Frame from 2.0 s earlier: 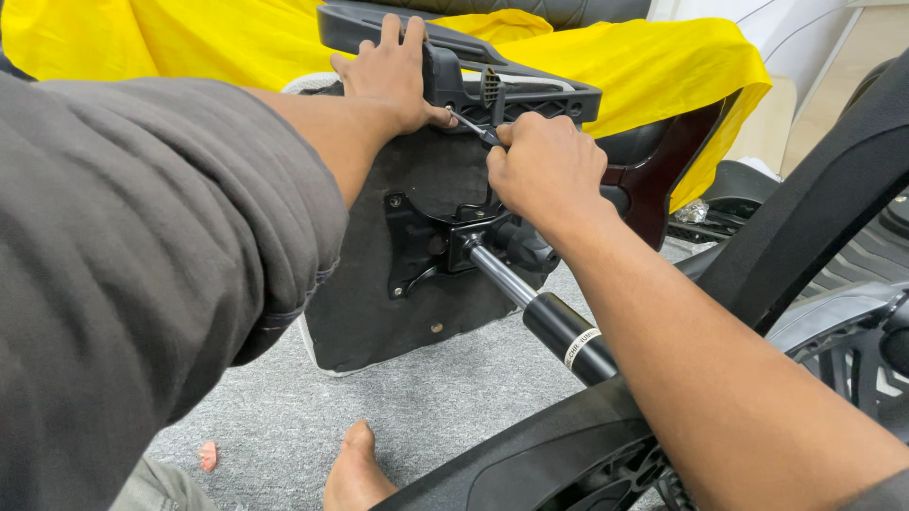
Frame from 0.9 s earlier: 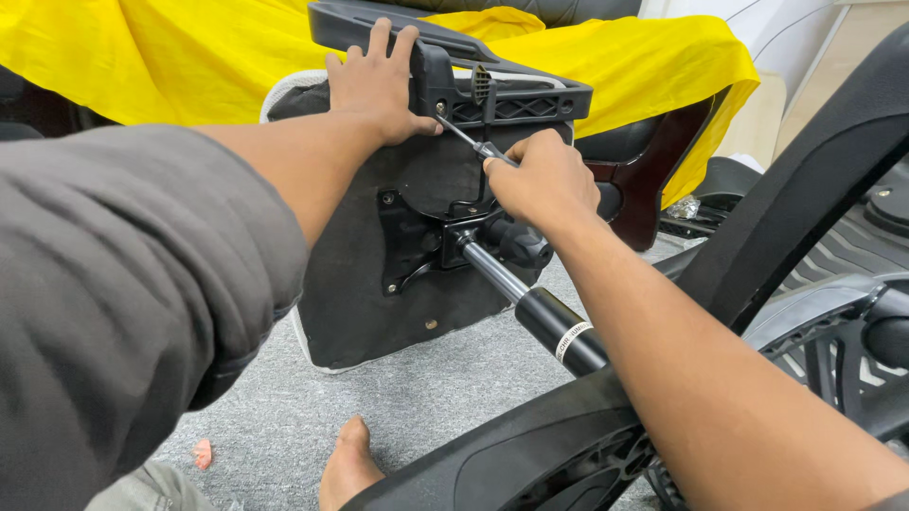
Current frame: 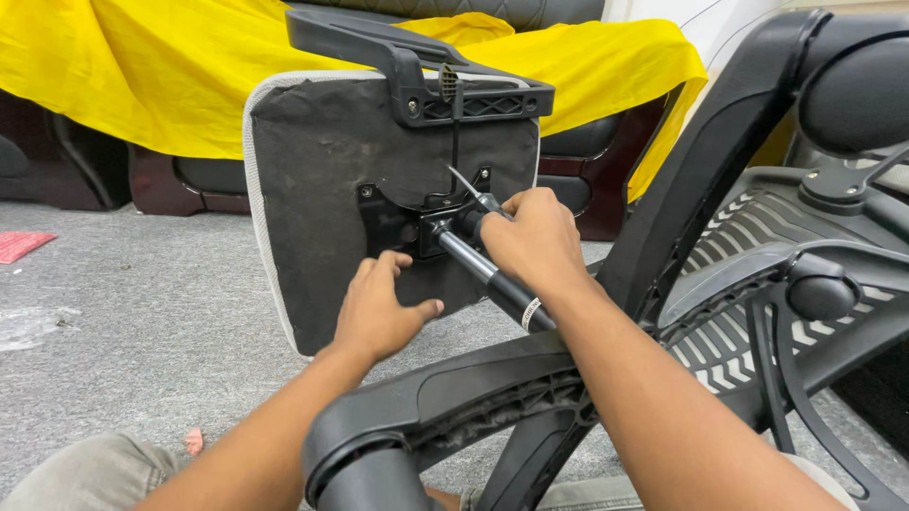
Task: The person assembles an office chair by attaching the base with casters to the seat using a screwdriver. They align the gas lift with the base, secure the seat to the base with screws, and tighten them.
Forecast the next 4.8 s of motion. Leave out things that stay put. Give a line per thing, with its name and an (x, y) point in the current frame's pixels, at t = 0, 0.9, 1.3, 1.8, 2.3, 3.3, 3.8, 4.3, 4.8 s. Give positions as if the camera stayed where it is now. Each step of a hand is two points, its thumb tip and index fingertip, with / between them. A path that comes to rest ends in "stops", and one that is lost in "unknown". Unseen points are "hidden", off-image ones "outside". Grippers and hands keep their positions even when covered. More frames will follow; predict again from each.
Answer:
black-handled flathead screwdriver: (489, 203) (504, 283) (546, 289) (608, 302) (626, 282) (612, 263) (534, 197) (482, 185) (437, 157)
office chair seat with wheeled base: (440, 234) (438, 238) (443, 238) (448, 239) (447, 243) (450, 249) (432, 236) (413, 223) (392, 223)
left hand: (436, 308)/(404, 263) (562, 443)/(552, 411) (593, 420)/(586, 392) (582, 432)/(565, 398) (641, 411)/(501, 385) (582, 402)/(510, 361) (512, 368)/(442, 314) (451, 328)/(380, 270) (376, 294)/(341, 212)
right hand: (498, 226)/(501, 222) (543, 319)/(545, 293) (568, 311)/(596, 304) (584, 304)/(669, 260) (590, 282)/(643, 250) (570, 271)/(603, 241) (502, 216)/(547, 187) (446, 214)/(490, 160) (408, 184)/(451, 160)

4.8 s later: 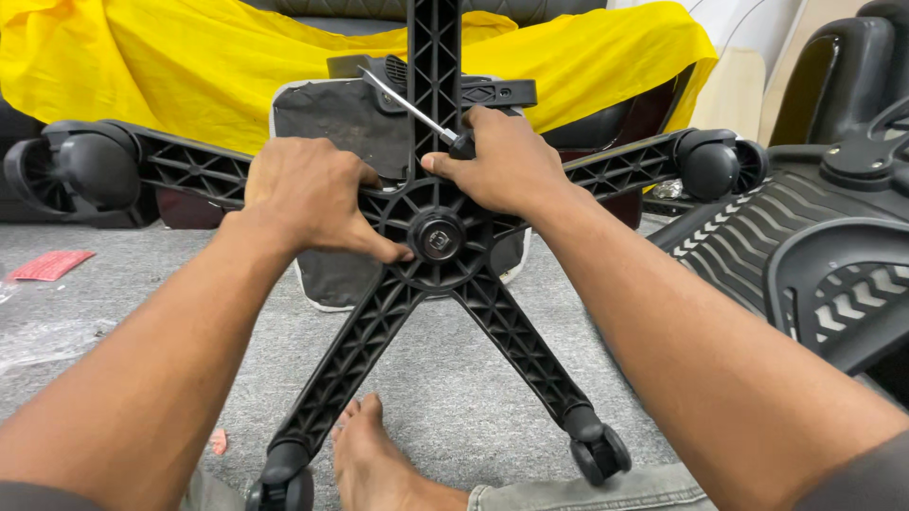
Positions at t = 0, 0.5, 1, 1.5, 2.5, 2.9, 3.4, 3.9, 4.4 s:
black-handled flathead screwdriver: (452, 138) (386, 185) (344, 239) (281, 241) (469, 163) (510, 163) (524, 225) (514, 268) (542, 259)
left hand: (400, 267)/(366, 194) (308, 276)/(295, 192) (252, 266)/(256, 185) (228, 294)/(219, 223) (349, 324)/(372, 231) (364, 317)/(389, 256) (357, 356)/(392, 297) (346, 387)/(379, 318) (386, 383)/(406, 312)
right hand: (425, 164)/(466, 141) (384, 217)/(416, 194) (336, 266)/(362, 219) (282, 275)/(302, 245) (438, 212)/(501, 202) (462, 210)/(516, 233) (475, 283)/(532, 300) (467, 323)/(554, 342) (474, 273)/(542, 329)

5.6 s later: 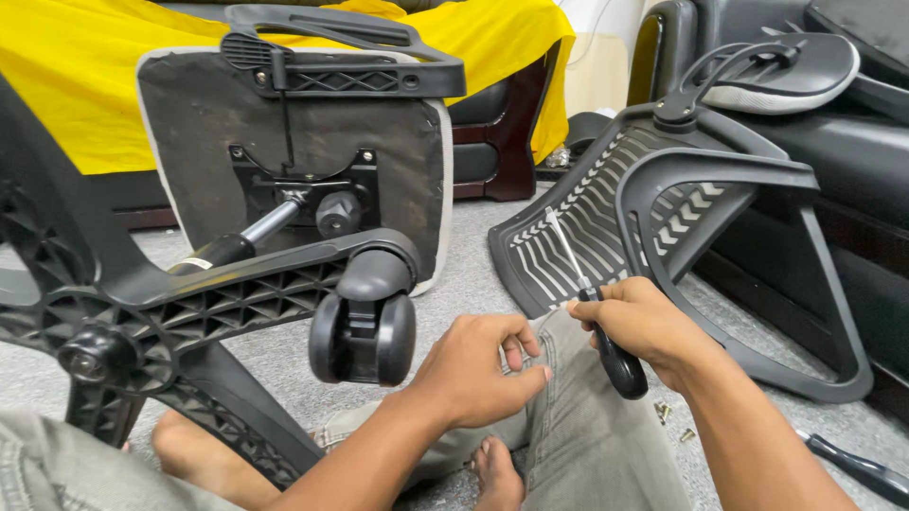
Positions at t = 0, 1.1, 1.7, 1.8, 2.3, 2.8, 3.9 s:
black-handled flathead screwdriver: (588, 294) (682, 379) (660, 379) (661, 379) (675, 360) (676, 269) (653, 166)
small metal screw: hidden hidden hidden hidden (643, 360) (629, 274) hidden
left hand: (542, 377)/(526, 359) (665, 327)/(655, 318) (673, 315)/(666, 314) (674, 315)/(666, 313) (669, 295)/(661, 291) (640, 244)/(634, 231) (617, 188)/(608, 184)
right hand: (572, 307)/(588, 331) (662, 394)/(671, 394) (643, 397)/(658, 395) (644, 396)/(658, 394) (645, 368)/(650, 370) (637, 284)/(639, 279) (609, 186)/(607, 187)

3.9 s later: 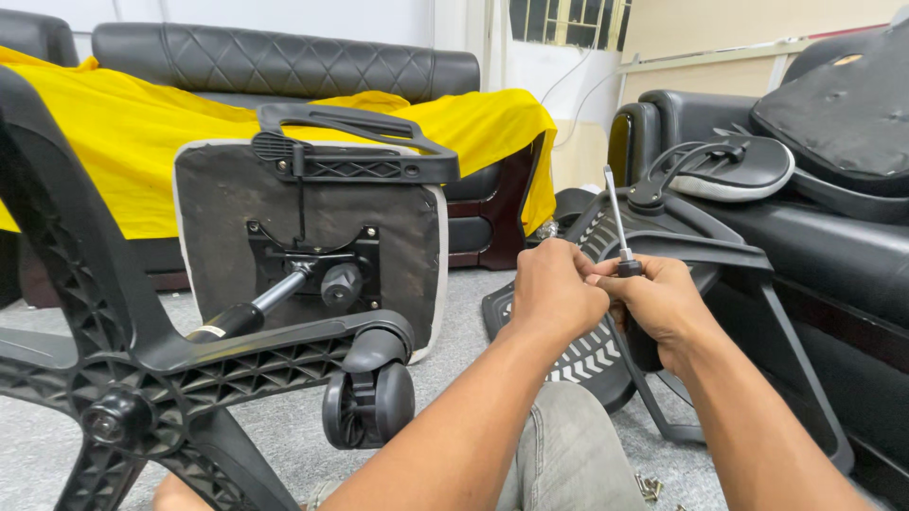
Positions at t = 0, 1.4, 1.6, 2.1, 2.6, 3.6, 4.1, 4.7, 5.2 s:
black-handled flathead screwdriver: (628, 264) (488, 209) (483, 208) (466, 194) (459, 185) (450, 175) stops
office chair seat with wheeled base: (301, 273) (301, 273) (301, 273) (301, 273) (297, 256) (337, 292) stops
small metal screw: hidden (448, 215) (444, 213) (433, 196) (431, 188) (426, 178) stops
left hand: (597, 283)/(589, 278) (444, 214)/(447, 212) (440, 212)/(443, 210) (431, 198)/(435, 196) (429, 190)/(421, 185) (426, 190)/(414, 148) stops
right hand: (591, 279)/(590, 279) (453, 216)/(452, 223) (449, 219)/(446, 219) (435, 201)/(436, 205) (432, 190)/(434, 194) (428, 184)/(429, 183) (429, 176)/(439, 178) (430, 181)/(443, 184) (425, 180)/(443, 188)

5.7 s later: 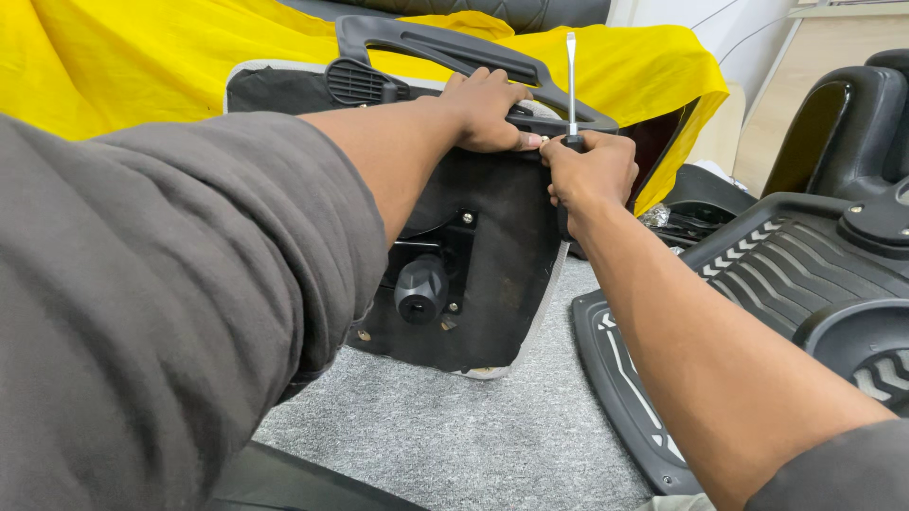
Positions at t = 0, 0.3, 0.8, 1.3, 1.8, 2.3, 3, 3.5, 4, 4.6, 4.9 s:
black-handled flathead screwdriver: (572, 139) (571, 141) (569, 141) (569, 139) (569, 152) (554, 184) (557, 201) (566, 187) (556, 162) stops
office chair seat with wheeled base: (403, 257) (402, 259) (403, 258) (403, 259) (402, 256) (412, 251) (421, 252) (429, 251) stops
left hand: (536, 150)/(528, 96) (537, 150)/(528, 97) (540, 152)/(527, 97) (540, 152)/(526, 99) (539, 149)/(522, 95) (535, 145)/(518, 93) (532, 146)/(514, 96) (533, 147)/(510, 100) stops
right hand: (545, 144)/(549, 154) (547, 149)/(550, 161) (546, 147)/(550, 154) (550, 143)/(553, 151) (552, 165)/(555, 187) (543, 208)/(544, 204) (549, 222)/(569, 198) (580, 212)/(573, 183) (556, 189)/(570, 186) (562, 190)/(586, 151) (575, 170)/(590, 163)

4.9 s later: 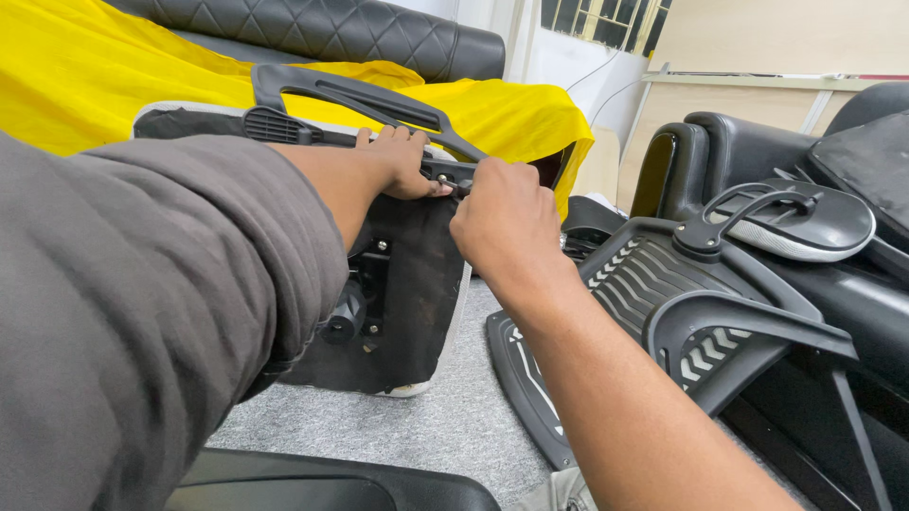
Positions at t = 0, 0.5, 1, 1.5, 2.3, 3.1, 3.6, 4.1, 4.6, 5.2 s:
black-handled flathead screwdriver: (462, 189) hidden hidden hidden hidden (445, 187) (453, 196) (460, 218) (456, 191) (453, 193)
right hand: (476, 198)/(488, 193) (447, 209)/(455, 192) (446, 212)/(458, 198) (455, 202)/(463, 191) (445, 186)/(458, 180) (449, 209)/(462, 201) (454, 198)/(467, 209) (469, 199)/(460, 222) (461, 214)/(474, 212) (449, 223)/(465, 213)

